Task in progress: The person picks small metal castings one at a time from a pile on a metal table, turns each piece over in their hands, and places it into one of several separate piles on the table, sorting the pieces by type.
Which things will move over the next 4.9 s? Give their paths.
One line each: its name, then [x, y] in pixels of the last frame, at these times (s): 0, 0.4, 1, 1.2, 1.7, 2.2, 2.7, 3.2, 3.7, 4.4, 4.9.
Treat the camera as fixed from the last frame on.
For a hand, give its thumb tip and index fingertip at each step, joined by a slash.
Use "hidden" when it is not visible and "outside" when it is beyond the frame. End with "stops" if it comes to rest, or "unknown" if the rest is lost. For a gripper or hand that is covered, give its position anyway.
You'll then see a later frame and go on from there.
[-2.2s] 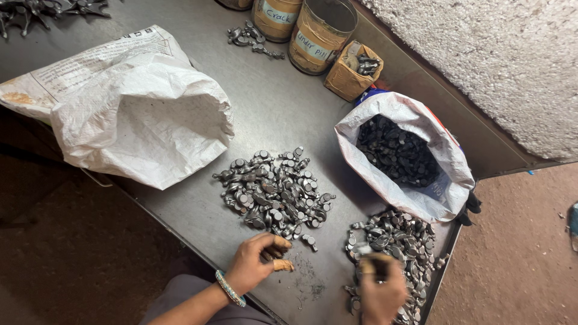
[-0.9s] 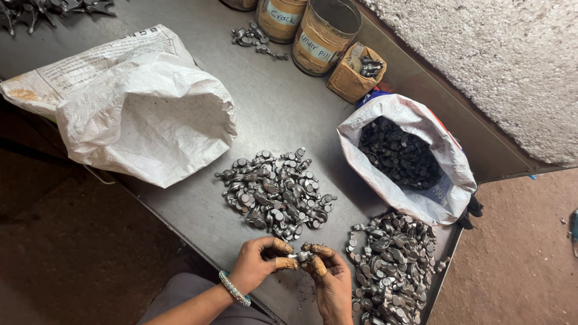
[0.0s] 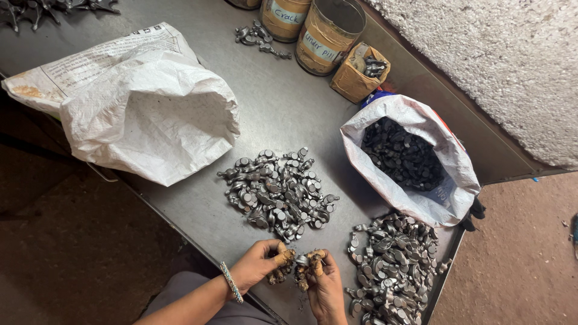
small metal casting: hidden hidden [292, 233] [289, 233] [295, 252] [294, 253] [296, 265] [361, 251] hidden hidden hidden
small metal casting: hidden hidden hidden hidden hidden hidden hidden hidden [289, 254] [324, 261] [308, 263]
left hand: [289, 254]/[286, 261] [287, 250]/[291, 255] [277, 236]/[275, 236] [281, 246]/[273, 230] [281, 255]/[284, 244] [288, 258]/[286, 245] [290, 260]/[285, 259] [277, 249]/[278, 231] [271, 252]/[278, 230] [277, 258]/[282, 238] [275, 256]/[280, 235]
right hand: [317, 260]/[314, 256] [316, 258]/[313, 255] [304, 229]/[314, 220] [300, 230]/[306, 224] [309, 259]/[318, 253] [309, 261]/[313, 252] [307, 263]/[305, 262] [357, 246]/[364, 238] [290, 270]/[297, 250] [331, 265]/[327, 261] [315, 266]/[308, 256]

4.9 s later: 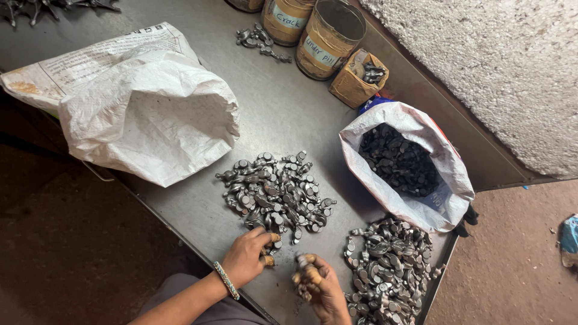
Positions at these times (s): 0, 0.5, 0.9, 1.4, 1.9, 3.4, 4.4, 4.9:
small metal casting: [297, 236] [300, 235] [287, 246] [294, 255] [370, 258] hidden hidden hidden
small metal casting: hidden hidden hidden hidden hidden [292, 257] [296, 260] [386, 265]
left hand: [269, 259]/[275, 237] [271, 260]/[276, 238] [279, 264]/[283, 241] [284, 261]/[285, 247] [290, 267]/[281, 251] [280, 262]/[279, 244] [287, 264]/[286, 251] [288, 261]/[279, 245]
right hand: [309, 269]/[302, 259] [291, 238]/[305, 226] [296, 253]/[299, 243] [307, 263]/[312, 252] [369, 263]/[375, 258] [299, 256]/[301, 247] [307, 271]/[314, 255] [392, 269]/[396, 263]

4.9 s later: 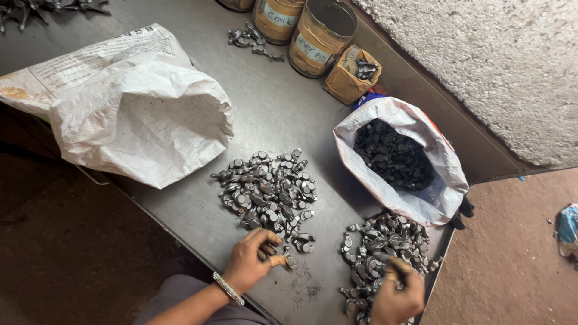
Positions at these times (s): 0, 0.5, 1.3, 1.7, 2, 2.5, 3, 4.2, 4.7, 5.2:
small metal casting: [305, 237] [300, 235] [304, 256] [301, 255] [302, 258] [302, 260] [299, 256] [301, 263] [356, 251] hidden
small metal casting: hidden hidden hidden hidden [308, 246] [308, 246] [308, 246] [308, 246] [308, 246] [326, 252]
left hand: [285, 260]/[276, 244] [275, 250]/[270, 235] [294, 266]/[292, 252] [293, 266]/[287, 253] [292, 258]/[289, 262] [288, 255]/[296, 255] [287, 253]/[290, 257] [289, 253]/[292, 261] [287, 253]/[283, 244] [288, 256]/[284, 245]
right hand: [389, 265]/[393, 258] [304, 243]/[305, 227] [312, 263]/[316, 244] [311, 262]/[310, 245] [315, 257]/[306, 251] [334, 261]/[312, 254] [309, 263]/[312, 251] [309, 267]/[307, 256] [346, 251]/[354, 241] [337, 253]/[332, 240]

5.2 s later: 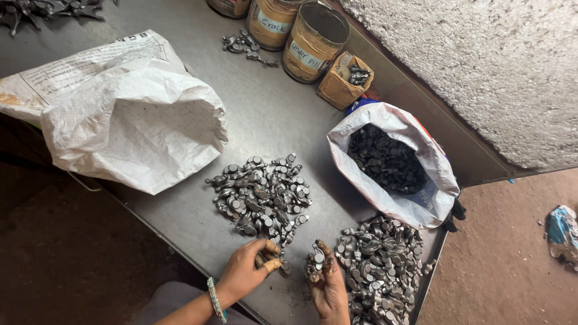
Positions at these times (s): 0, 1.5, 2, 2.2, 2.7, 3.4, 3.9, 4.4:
small metal casting: hidden [300, 241] [290, 260] [291, 262] [292, 264] [285, 261] [289, 267] hidden
left hand: [279, 263]/[275, 252] [273, 257]/[269, 240] [285, 268]/[282, 252] [284, 263]/[282, 255] [281, 258]/[286, 263] [271, 260]/[279, 253] [267, 265]/[263, 260] [267, 249]/[267, 237]
right hand: [329, 259]/[324, 246] [304, 248]/[312, 239] [301, 269]/[311, 258] [304, 267]/[305, 258] [310, 260]/[302, 255] [322, 261]/[301, 256] [303, 260]/[304, 257] [279, 271]/[291, 256]

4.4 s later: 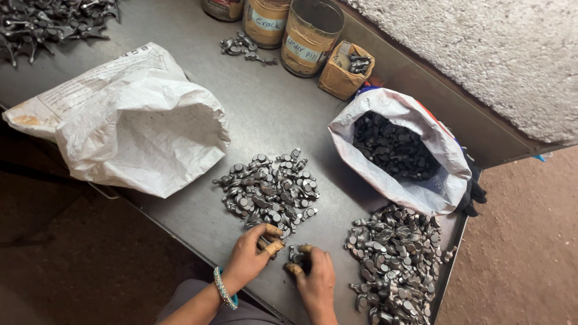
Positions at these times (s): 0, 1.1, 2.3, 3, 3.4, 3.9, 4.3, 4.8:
small metal casting: [296, 256] [307, 266] [297, 258] hidden hidden hidden hidden hidden
small metal casting: hidden hidden hidden hidden [301, 232] [302, 247] [297, 246] hidden
left hand: [279, 244]/[278, 233] [296, 255]/[293, 254] [289, 263]/[284, 251] [261, 241]/[254, 207] [272, 245]/[268, 221] [293, 249]/[292, 240] [284, 242]/[285, 240] [251, 211]/[247, 197]
right hand: [294, 266]/[304, 250] [317, 261]/[310, 259] [303, 274]/[308, 256] [289, 217]/[298, 198] [302, 239]/[316, 225] [305, 260]/[317, 243] [302, 262]/[312, 243] unknown

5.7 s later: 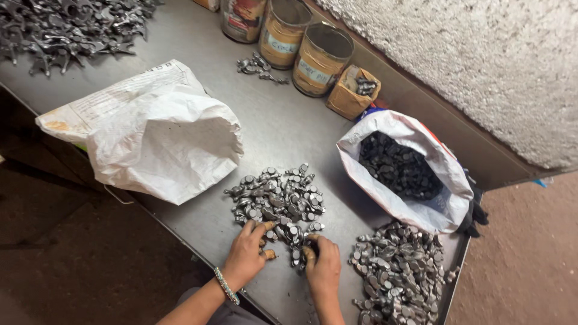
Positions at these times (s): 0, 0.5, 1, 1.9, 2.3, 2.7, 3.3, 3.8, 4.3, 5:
small metal casting: [309, 244] [325, 254] [333, 261] [378, 271] hidden hidden hidden hidden hidden hidden
small metal casting: hidden hidden hidden hidden [299, 260] [304, 279] [332, 279] [320, 278] [303, 264] [308, 268]
left hand: [272, 254]/[272, 225] [274, 255]/[270, 228] [284, 254]/[279, 234] [282, 256]/[280, 235] [281, 254]/[280, 234] [282, 251]/[280, 234] [280, 250]/[280, 234] [292, 258]/[290, 241] [292, 255]/[291, 250] [295, 266]/[292, 262]
right hand: [307, 249]/[313, 238] [317, 264]/[331, 248] [337, 267]/[339, 253] [373, 269]/[377, 261] [314, 271]/[308, 253] [300, 290]/[310, 273] [337, 281]/[333, 279] [329, 277]/[320, 270] [319, 268]/[317, 261] [316, 271]/[319, 260]

